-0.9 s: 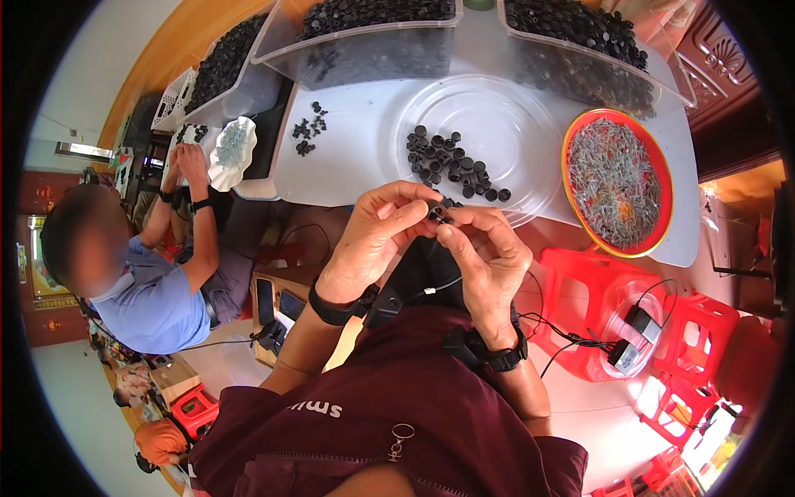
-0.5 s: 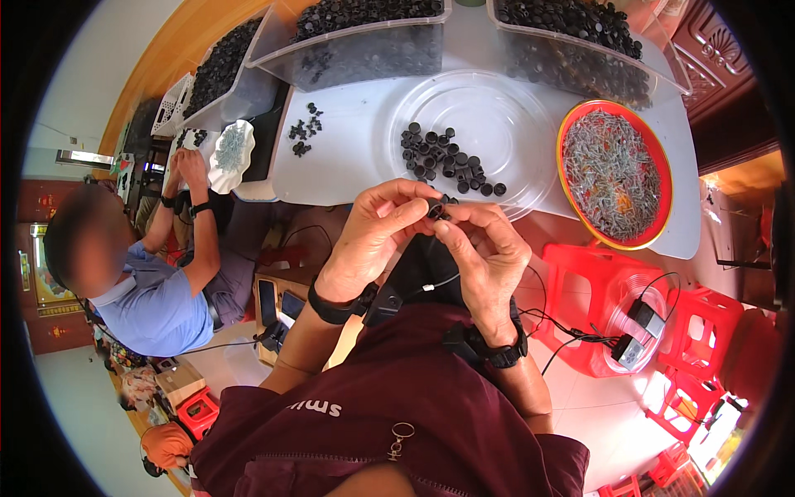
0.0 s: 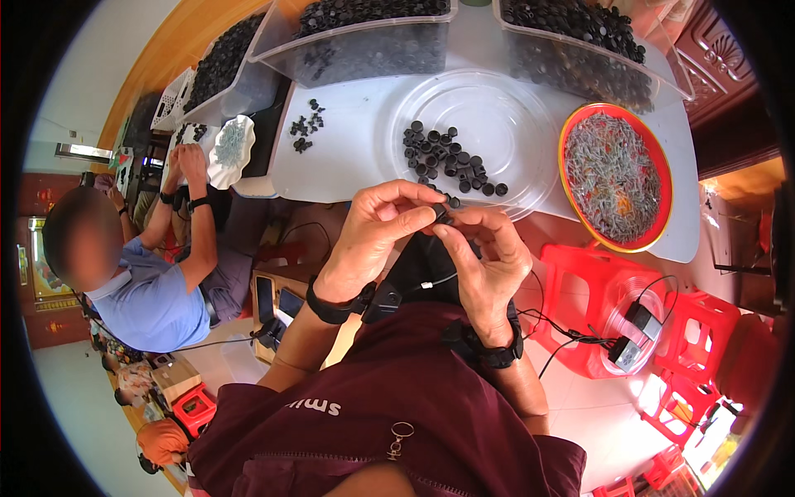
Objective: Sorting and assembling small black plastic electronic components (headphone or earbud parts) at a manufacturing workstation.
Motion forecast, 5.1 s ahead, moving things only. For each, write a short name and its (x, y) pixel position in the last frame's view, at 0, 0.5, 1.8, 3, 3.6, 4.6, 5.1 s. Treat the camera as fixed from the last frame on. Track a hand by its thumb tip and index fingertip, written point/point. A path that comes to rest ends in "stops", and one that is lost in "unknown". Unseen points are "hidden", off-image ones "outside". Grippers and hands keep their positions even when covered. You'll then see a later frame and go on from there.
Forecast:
round black plastic cap assembly: (441, 215) (439, 218) (439, 224) (434, 232) (431, 223) (447, 219) (477, 203)
left hand: (429, 212)/(435, 196) (424, 218)/(435, 200) (426, 225)/(432, 207) (422, 231)/(434, 219) (420, 225)/(432, 216) (430, 224)/(445, 209) (411, 202)/(419, 172)
right hand: (440, 227)/(454, 220) (439, 234)/(455, 225) (441, 237)/(453, 227) (436, 238)/(448, 227) (434, 232)/(441, 221) (439, 220)/(445, 210) (470, 214)/(478, 184)

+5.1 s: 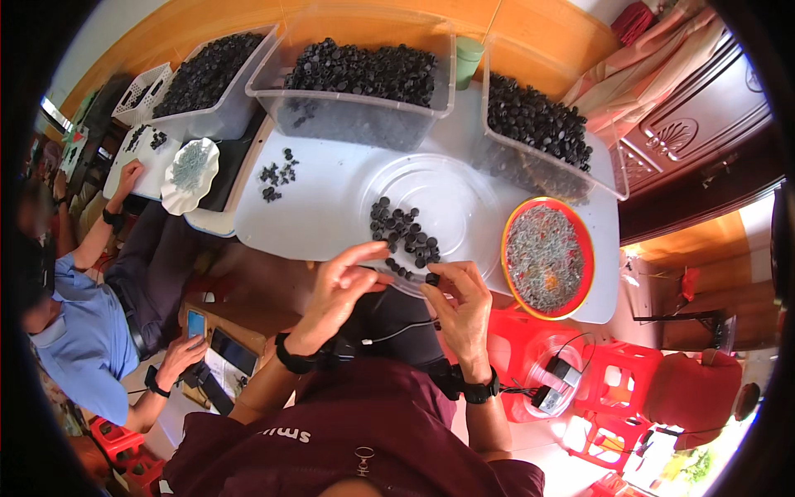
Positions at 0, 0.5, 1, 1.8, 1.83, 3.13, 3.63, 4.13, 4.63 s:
small round black plastic part: hidden hidden hidden (435, 258) (435, 258) (396, 289) (393, 291) stops
left hand: (375, 273)/(383, 245) (333, 230)/(337, 217) (334, 228)/(339, 217) (326, 225)/(331, 215) (324, 225)/(328, 215) (384, 285)/(392, 281) (379, 287)/(387, 281) (381, 291)/(389, 282) (388, 298)/(393, 290)
right hand: (425, 288)/(435, 264) (531, 175)/(540, 161) (474, 241)/(475, 232) (439, 264)/(438, 251) (439, 265)/(439, 251) (527, 257)/(530, 252) (546, 247)/(542, 246) (411, 300)/(410, 292) (405, 302)/(407, 294)

